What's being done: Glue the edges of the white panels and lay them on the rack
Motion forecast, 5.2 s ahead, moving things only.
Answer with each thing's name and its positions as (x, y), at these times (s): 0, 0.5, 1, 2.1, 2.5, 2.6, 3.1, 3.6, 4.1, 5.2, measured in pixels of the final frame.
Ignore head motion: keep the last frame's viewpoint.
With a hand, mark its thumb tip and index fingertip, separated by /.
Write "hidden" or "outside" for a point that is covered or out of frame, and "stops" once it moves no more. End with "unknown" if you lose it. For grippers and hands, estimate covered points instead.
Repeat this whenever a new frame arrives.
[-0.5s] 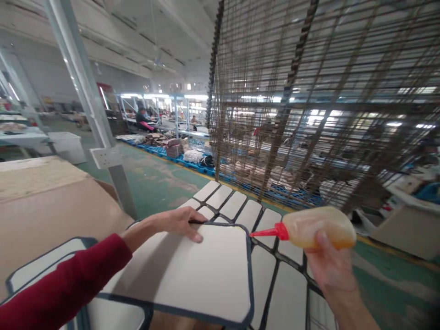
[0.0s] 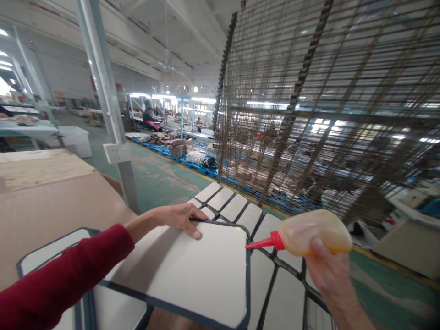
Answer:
white panel with dark edging: (180, 270) (182, 268) (180, 267) (176, 258) (180, 264) (182, 264) (189, 267) (191, 267) (190, 270) (187, 271)
glue bottle with red nozzle: (309, 235) (314, 245) (313, 250) (312, 253) (307, 253) (306, 251) (299, 244) (293, 241) (285, 243) (277, 250)
left hand: (203, 240)/(212, 236) (202, 240)/(212, 235) (201, 239)/(211, 234) (196, 227)/(200, 229) (197, 229)/(203, 227) (198, 228)/(204, 228) (201, 228)/(203, 231) (199, 229)/(203, 230) (198, 228)/(200, 230) (197, 219)/(197, 222)
right hand: (312, 236)/(318, 224) (316, 249)/(319, 226) (319, 255)/(318, 230) (309, 253)/(318, 242) (305, 253)/(319, 245) (302, 251)/(316, 245) (294, 243)/(309, 240) (291, 240)/(304, 232) (285, 242)/(292, 234) (276, 251)/(284, 243)

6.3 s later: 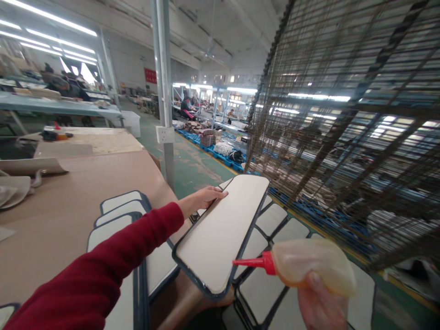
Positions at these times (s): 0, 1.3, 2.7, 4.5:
white panel with dark edging: (222, 233) (241, 245) (247, 259) (241, 241)
glue bottle with red nozzle: (309, 264) (315, 248) (345, 256) (394, 326)
left hand: (233, 196)/(226, 197) (244, 212)/(252, 206) (248, 221)/(257, 212) (249, 221)/(250, 214)
right hand: (309, 266)/(312, 250) (315, 252)/(329, 243) (351, 251)/(356, 240) outside

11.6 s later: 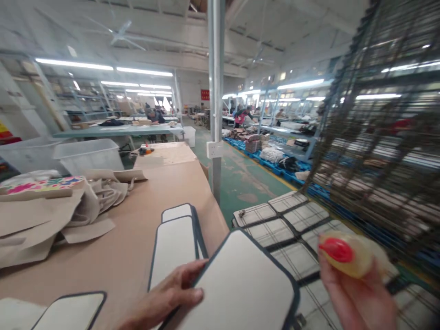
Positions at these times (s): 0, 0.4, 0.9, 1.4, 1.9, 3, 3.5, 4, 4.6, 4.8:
white panel with dark edging: (241, 295) (267, 318) (228, 317) outside outside (233, 321) (231, 317) (222, 300) (229, 297) (223, 293)
glue bottle with red nozzle: hidden (340, 275) (373, 281) (376, 281) (373, 275) (316, 293) (367, 272) (357, 254) (286, 281) (284, 292)
left hand: (200, 293)/(217, 265) (239, 301)/(241, 303) (257, 308)/(261, 296) outside (283, 313)/outside (291, 303)/(285, 300) (282, 321)/(276, 329) (268, 288)/(253, 303) (292, 313)/(278, 256) (281, 325)/(274, 270)

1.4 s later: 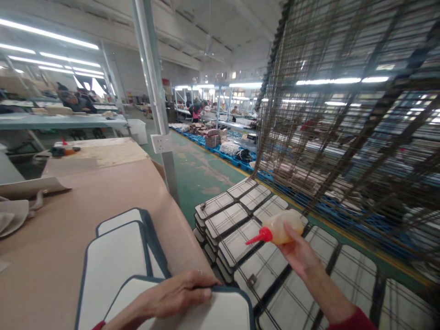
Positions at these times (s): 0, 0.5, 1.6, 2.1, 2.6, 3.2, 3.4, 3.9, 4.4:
white panel with dark edging: (182, 317) (183, 310) (183, 303) (180, 301) (165, 290) (176, 284) (169, 283) (146, 276) (159, 284)
glue bottle with red nozzle: (283, 227) (282, 224) (252, 250) (278, 223) (272, 212) (229, 249) (225, 259) (219, 277) (202, 237)
left hand: (215, 295)/(226, 298) (221, 275)/(220, 297) (231, 265)/(230, 265) (224, 282)/(221, 292) (210, 261)/(198, 279) (230, 273)/(222, 232) (222, 285)/(218, 244) (209, 305)/(214, 260) (198, 250)/(192, 227)
right hand: (284, 222)/(281, 219) (283, 221)/(282, 216) (259, 244)/(248, 247) (281, 218)/(279, 215) (276, 208)/(273, 202) (234, 242)/(220, 245) (232, 251)/(217, 251) (229, 276)/(217, 291) (255, 250)/(244, 242)

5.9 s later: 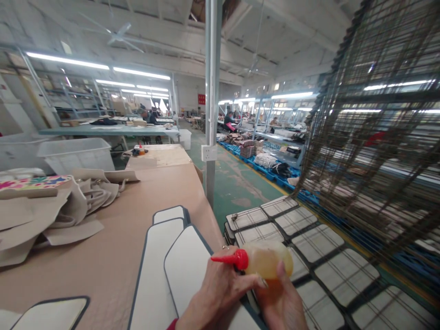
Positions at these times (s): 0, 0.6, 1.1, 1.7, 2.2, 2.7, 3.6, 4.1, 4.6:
white panel with dark edging: (205, 291) (203, 286) (206, 273) (196, 270) (197, 268) (192, 296) (215, 292) (219, 296) (213, 291)
glue bottle with red nozzle: (265, 260) (262, 256) (271, 256) (323, 248) (306, 254) (318, 262) (313, 246) (312, 244) (321, 232)
left hand: (261, 277)/(249, 271) (259, 278)/(246, 269) (266, 274)/(257, 270) (249, 283)/(246, 278) (236, 288)/(230, 292) (221, 294)/(228, 294) (252, 283)/(247, 283) (252, 283)/(246, 278) (246, 279)/(238, 274)
right hand: (281, 260)/(267, 250) (278, 253)/(264, 250) (280, 254)/(274, 251) (320, 243)/(319, 242) (319, 252)/(307, 247) (334, 259)/(318, 250) (323, 241)/(309, 232) (326, 241)/(313, 231) (329, 230)/(327, 218)

